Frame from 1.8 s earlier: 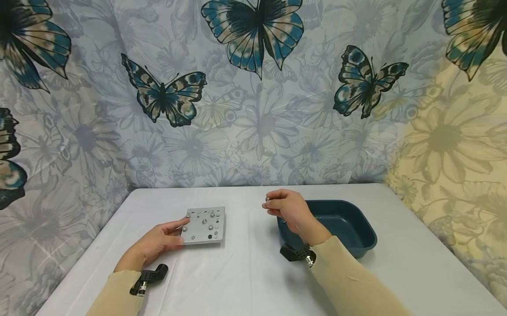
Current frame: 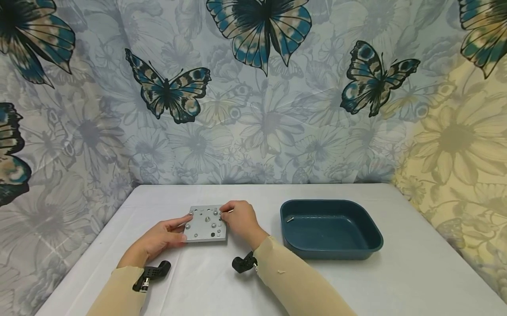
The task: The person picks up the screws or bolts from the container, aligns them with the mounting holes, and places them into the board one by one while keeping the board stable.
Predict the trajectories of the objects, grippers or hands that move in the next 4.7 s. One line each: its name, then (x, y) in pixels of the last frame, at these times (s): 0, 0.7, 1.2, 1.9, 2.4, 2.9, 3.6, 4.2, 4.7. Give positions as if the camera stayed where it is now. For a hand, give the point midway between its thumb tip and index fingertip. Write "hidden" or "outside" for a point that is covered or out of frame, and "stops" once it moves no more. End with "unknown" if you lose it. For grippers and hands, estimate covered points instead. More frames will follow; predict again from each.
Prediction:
right hand: (227, 214) (227, 215) (231, 214) (287, 187) (305, 201) (294, 224) (297, 230) (298, 230) (301, 216)

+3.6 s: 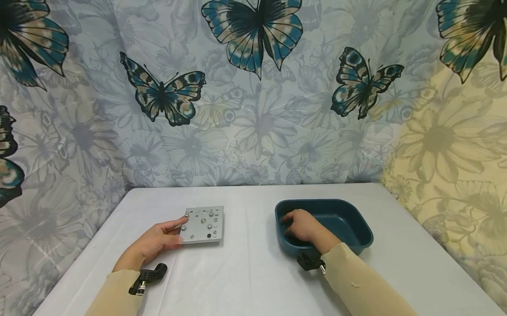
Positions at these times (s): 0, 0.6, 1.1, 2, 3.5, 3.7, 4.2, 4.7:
small silver screw: (285, 220) (285, 222) (290, 214) (283, 193) (218, 204) stops
right hand: (291, 229) (292, 229) (295, 215) (288, 192) (224, 203) stops

